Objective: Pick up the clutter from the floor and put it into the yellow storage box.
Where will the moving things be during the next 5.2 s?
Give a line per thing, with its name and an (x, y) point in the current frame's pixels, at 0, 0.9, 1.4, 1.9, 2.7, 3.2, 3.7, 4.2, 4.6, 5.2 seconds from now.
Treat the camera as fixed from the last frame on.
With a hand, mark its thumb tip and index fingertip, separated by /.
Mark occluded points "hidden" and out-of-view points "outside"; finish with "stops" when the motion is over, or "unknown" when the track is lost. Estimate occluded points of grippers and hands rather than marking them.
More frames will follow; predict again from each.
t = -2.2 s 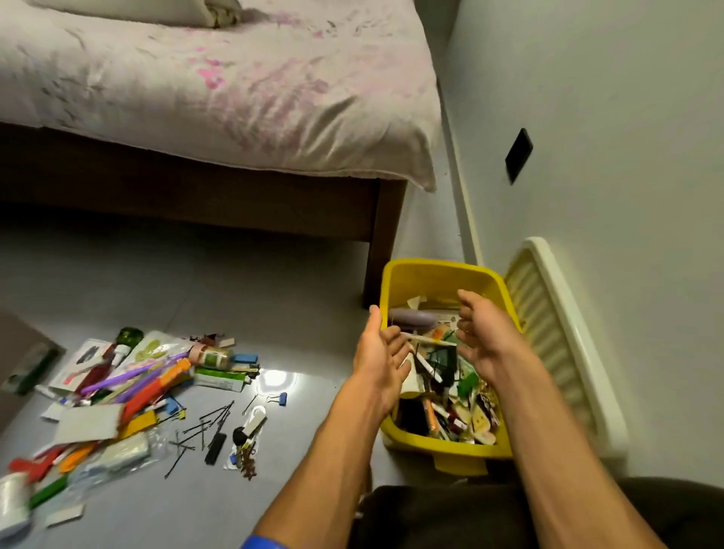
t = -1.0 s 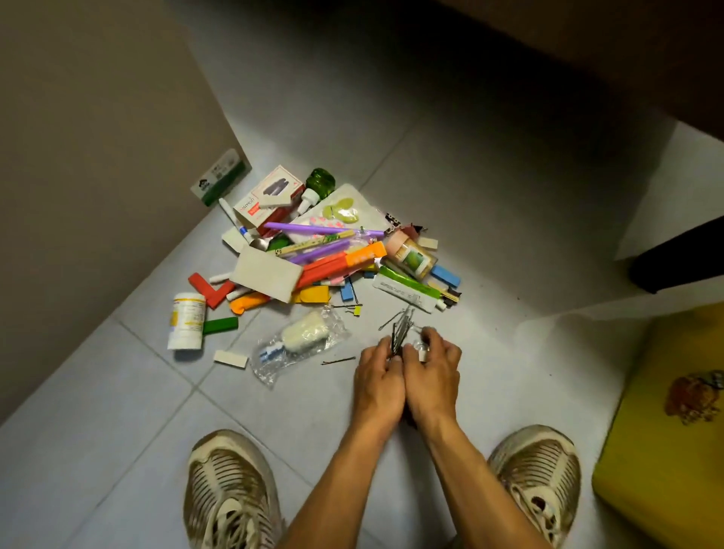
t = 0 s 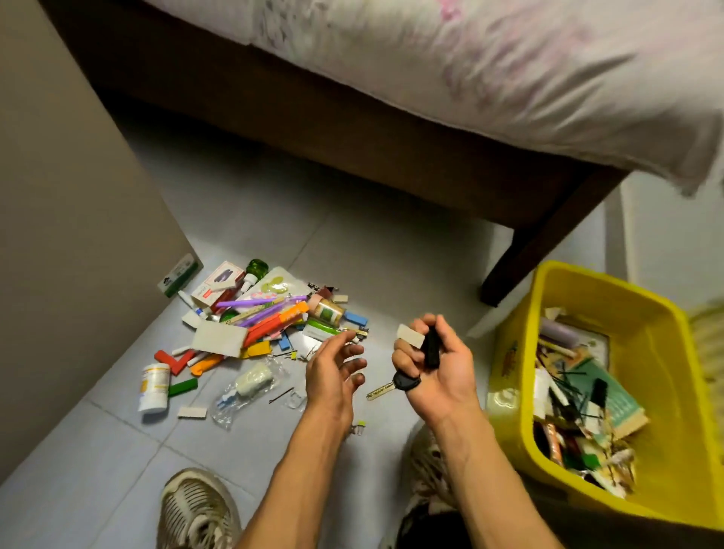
toothpick jar with pink lid: (326, 309) (326, 309) (326, 309) (326, 309) (322, 318) (342, 332) (373, 316) (593, 357) hidden hidden
bunch of long orange packets and pens: (267, 326) (267, 326) (267, 326) (267, 326) (267, 326) (271, 339) (294, 300) (483, 327) (642, 348) (642, 348)
green and white flat packet: (321, 331) (321, 331) (321, 331) (329, 334) (278, 321) (303, 331) (259, 268) (435, 267) (567, 366) (567, 366)
black key with small black and white items: (409, 364) (583, 398) hidden hidden hidden hidden hidden hidden hidden hidden
left hand: (355, 336)/(365, 336) (304, 413)/(310, 407) (307, 363)/(306, 353) (317, 338)/(318, 339) (278, 326)/(261, 298) (292, 331)/(285, 318) (295, 275)/(286, 278) (524, 301)/(510, 302) (617, 308)/(617, 328) (327, 300)/(337, 305)
right hand: (443, 317)/(435, 323) (372, 405)/(372, 397) (326, 341)/(354, 304) (319, 340)/(323, 337) (317, 328)/(328, 308) (333, 333)/(348, 323) (370, 318)/(367, 314) (610, 360)/(600, 354) (723, 383)/(704, 369) (374, 289)/(370, 287)

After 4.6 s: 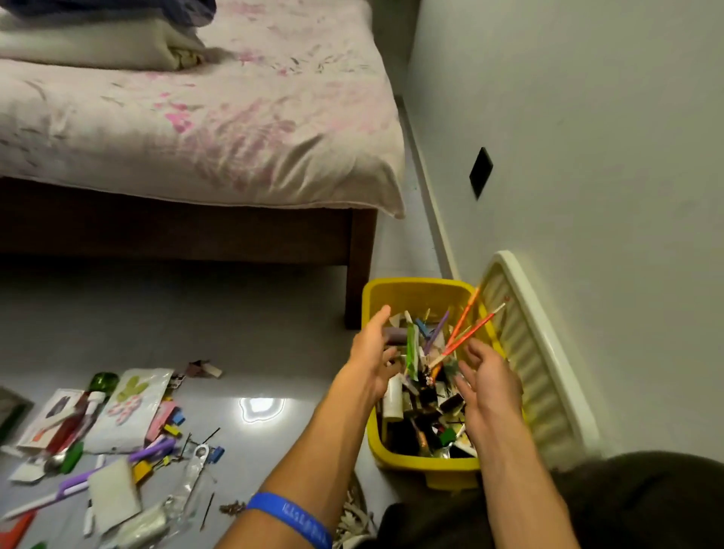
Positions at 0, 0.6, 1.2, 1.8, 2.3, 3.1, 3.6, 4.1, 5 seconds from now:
white rectangular pad: (114, 494) (114, 494) (114, 494) (114, 494) (114, 494) (114, 494) (114, 494) (114, 494) (165, 441)
cream item in clear plastic wrap: (138, 529) (138, 529) (138, 529) (138, 529) (138, 529) (138, 529) (138, 529) (138, 529) (144, 489)
bunch of long orange packets and pens: (455, 338) (455, 338) (455, 338) (455, 338) (455, 338) (455, 338) (452, 333) (460, 364) (460, 364)
pink and white sachets: (129, 409) (129, 409) (134, 395) (92, 410) (96, 429) (389, 343) (414, 371) stops
left hand: (390, 312)/(401, 325) (158, 394)/(175, 393) (170, 421)/(141, 397) (83, 435)/(85, 429) (86, 455)/(89, 441) (361, 340)/(370, 344) (313, 369)/(310, 357) (206, 418)/(203, 402) (130, 452)/(127, 456)
right hand: (464, 343)/(457, 336) (197, 367)/(194, 367) (195, 380)/(193, 367) (191, 418)/(197, 418) (185, 426)/(195, 421) (416, 313)/(436, 306) (429, 359)/(443, 340) (233, 432)/(237, 398) (140, 452)/(158, 435)

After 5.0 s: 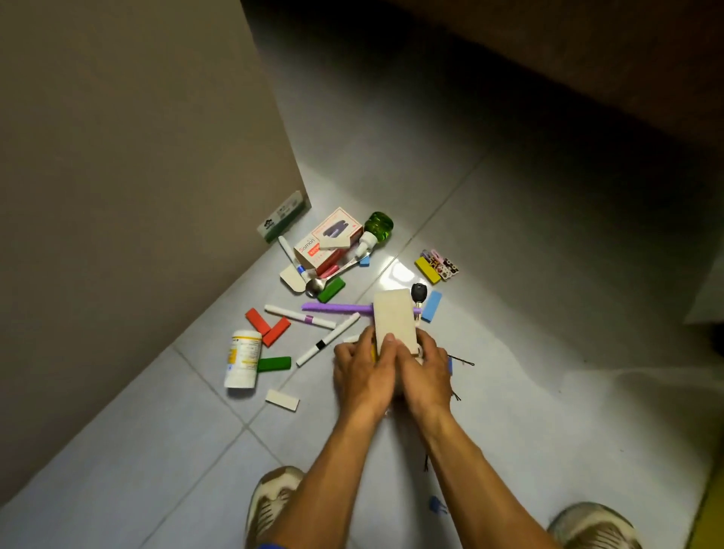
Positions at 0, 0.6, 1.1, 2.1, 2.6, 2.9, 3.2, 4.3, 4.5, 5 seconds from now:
red and white stapler box: (329, 239) (329, 239) (329, 239) (329, 239) (329, 239) (368, 274) (368, 273) (306, 312) (311, 314) (299, 309)
green glass bottle with white cap: (376, 230) (376, 230) (376, 230) (376, 230) (376, 230) (411, 253) (448, 276) hidden hidden hidden
long purple stick: (351, 308) (351, 308) (351, 308) (351, 308) (351, 308) (351, 308) (351, 308) (395, 362) (399, 348) (391, 316)
white rectangular pad: (395, 320) (445, 321) outside hidden hidden hidden hidden hidden hidden hidden
cream item in clear plastic wrap: (414, 409) (438, 395) outside hidden hidden hidden hidden hidden hidden hidden
metal spoon: (324, 282) (324, 282) (324, 282) (324, 282) hidden hidden hidden (338, 349) (343, 351) (332, 346)
left hand: (387, 334)/(374, 326) (444, 344)/(441, 359) outside (423, 324)/(412, 300) (350, 264)/(322, 214) (373, 303)/(352, 265) (386, 296)/(351, 270) (319, 308)/(300, 307) (323, 310)/(306, 309) (314, 306)/(295, 306)
right hand: (394, 339)/(410, 327) (455, 364)/(457, 346) outside (495, 351)/(487, 346) (395, 251)/(376, 208) (401, 271)/(396, 252) (435, 287)/(441, 286) (393, 343)/(382, 331) (391, 339)/(391, 332) (392, 310)/(393, 306)

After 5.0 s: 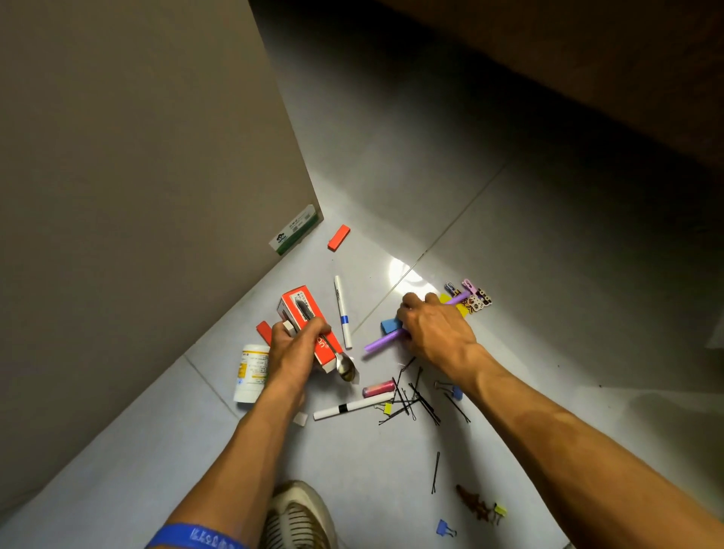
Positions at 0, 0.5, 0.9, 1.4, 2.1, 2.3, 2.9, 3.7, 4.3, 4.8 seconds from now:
red and white stapler box: (310, 324) (344, 318) (722, 423) outside stops
green glass bottle with white cap: hidden (469, 357) outside outside stops
long purple stick: (402, 331) (464, 336) outside hidden hidden hidden hidden hidden hidden hidden
white marker with purple band: (303, 334) (303, 334) (303, 334) (303, 334) (303, 334) (303, 334) (342, 353) (416, 388) (398, 450) (378, 490)
white marker with blue band: (343, 311) (343, 311) (343, 311) (343, 311) (343, 311) (343, 311) (354, 301) (441, 290) outside outside
metal spoon: (343, 362) (373, 367) outside hidden hidden hidden hidden hidden hidden hidden
black-headed key: (431, 315) (431, 315) (431, 315) (431, 315) (431, 315) (431, 315) hidden hidden (449, 366) (448, 358)
yellow block with patterned hair clips: (465, 299) (465, 299) (465, 299) (465, 299) (465, 299) (465, 299) (426, 292) (437, 323) (392, 382) (385, 441)
left hand: (325, 322)/(307, 321) (361, 324)/(355, 321) outside outside (455, 359)/(433, 335) (396, 323)/(377, 301) (365, 326)/(347, 300) (418, 309)/(443, 324) (389, 375)/(403, 369) (413, 416)/(405, 417)
right hand: (403, 328)/(404, 323) (439, 322)/(449, 335) outside unknown

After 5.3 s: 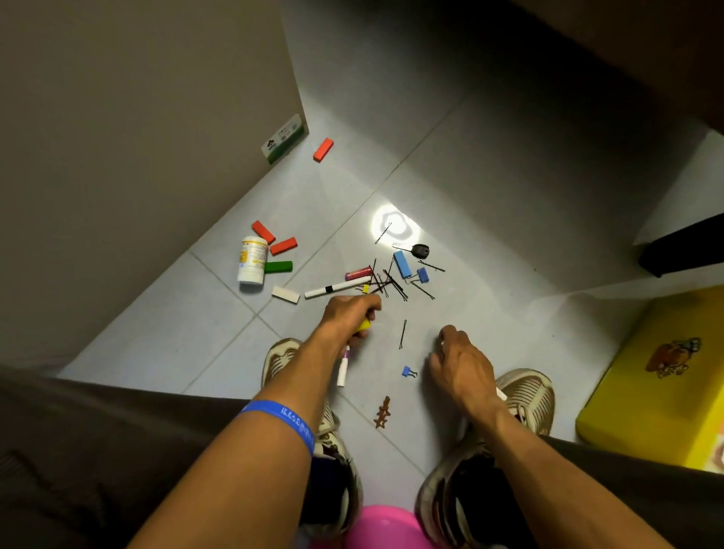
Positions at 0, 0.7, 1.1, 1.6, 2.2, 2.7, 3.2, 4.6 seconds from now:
white marker with purple band: (343, 367) (331, 425) (397, 396) (543, 333) hidden hidden hidden hidden
white marker with blue band: (500, 394) (444, 375) (440, 364) (723, 347) hidden hidden hidden hidden
white marker with black band: (337, 288) (337, 288) (337, 288) (337, 288) (337, 288) (337, 288) (337, 288) (324, 235)
red block: (283, 246) (283, 246) (283, 246) (283, 246) (283, 246) (283, 246) (283, 246) (334, 245)
white block: (285, 294) (285, 294) (285, 294) (285, 294) (285, 294) (285, 294) (285, 294) (296, 265)
brown hair clip: (382, 412) hidden hidden (605, 278) hidden hidden hidden hidden
blue binder clip: (408, 371) hidden hidden (672, 257) hidden hidden hidden hidden
yellow block with patterned hair clips: (364, 324) hidden hidden (550, 277) hidden hidden hidden hidden
left hand: (378, 307)/(375, 315) (381, 396)/(380, 384) (380, 368)/(368, 359) (597, 269)/(595, 273) outside (380, 218)/(378, 218) (269, 263)/(243, 239) (287, 274)/(281, 249)
right hand: (436, 348)/(442, 342) (407, 368)/(404, 361) (405, 356)/(405, 354) (667, 265)/(660, 261) outside (453, 213)/(446, 215) (298, 249)/(285, 229) (324, 240)/(325, 237)

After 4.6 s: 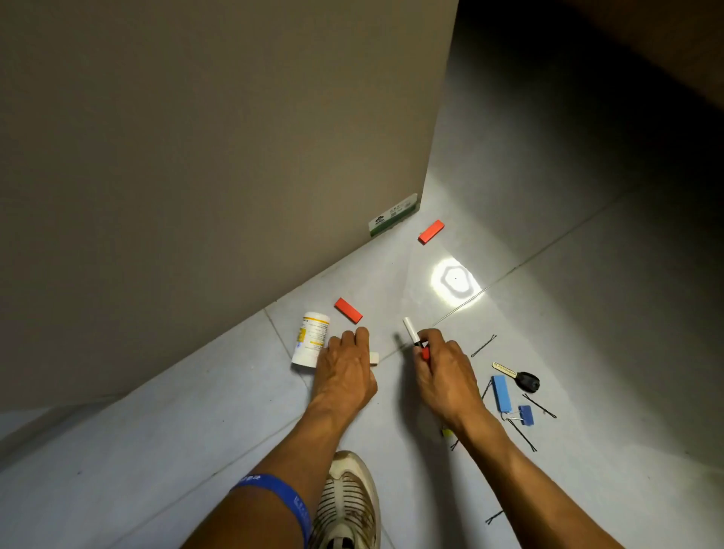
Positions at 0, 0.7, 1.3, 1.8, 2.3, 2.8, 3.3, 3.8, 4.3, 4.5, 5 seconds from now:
white pill bottle with yellow label: (310, 340) (310, 340) (310, 340) (310, 340) (310, 340) (310, 340) (308, 339) (357, 348) (394, 383) (399, 383) (405, 383)
white marker with black band: (415, 336) (417, 237) (514, 358) (544, 375) (493, 385) (464, 412) (463, 422) (453, 415) (449, 424) (474, 456) (466, 443)
red block: (425, 353) (474, 362) (524, 371) hidden hidden hidden hidden hidden hidden hidden hidden
red block: (431, 232) (432, 228) (505, 332) hidden hidden hidden hidden hidden hidden hidden hidden
green block: hidden hidden (377, 330) (440, 383) (452, 406) (395, 387) (315, 360) (358, 373) (382, 402) (387, 403) (391, 402)
white block: (372, 358) (363, 291) (370, 320) (442, 368) (455, 389) (392, 370) hidden hidden hidden hidden (385, 387)
black-headed key: (521, 379) (521, 379) (521, 379) (521, 379) (521, 379) (462, 425) (456, 433) (449, 442) (442, 450) (444, 416) hidden
light blue block: (501, 393) (501, 393) (501, 393) (501, 393) (478, 399) (454, 406) (451, 413) (441, 405) (434, 417) (425, 423) (414, 426)
small pink cylinder: (445, 390) (445, 390) (445, 390) (451, 390) (453, 392) (394, 370) (315, 349) (357, 359) (380, 387) (386, 387) (391, 387)
left hand: (361, 366)/(360, 335) (366, 291)/(350, 295) (386, 331)/(384, 333) (448, 376)/(440, 372) (459, 394)/(449, 394) (401, 374)/(390, 370) (323, 354)/(298, 344) (372, 360)/(351, 354) (405, 393)/(389, 394) (411, 396)/(392, 394) (416, 395)/(392, 385)
right hand: (416, 346)/(416, 341) (428, 246)/(422, 229) (512, 337)/(502, 324) (520, 391)/(542, 379) (510, 398)/(506, 391) (478, 421)/(471, 411) (475, 442)/(475, 438) (459, 433)/(472, 431) (458, 436)/(454, 430) (450, 446)/(442, 409) (449, 442)/(444, 430)

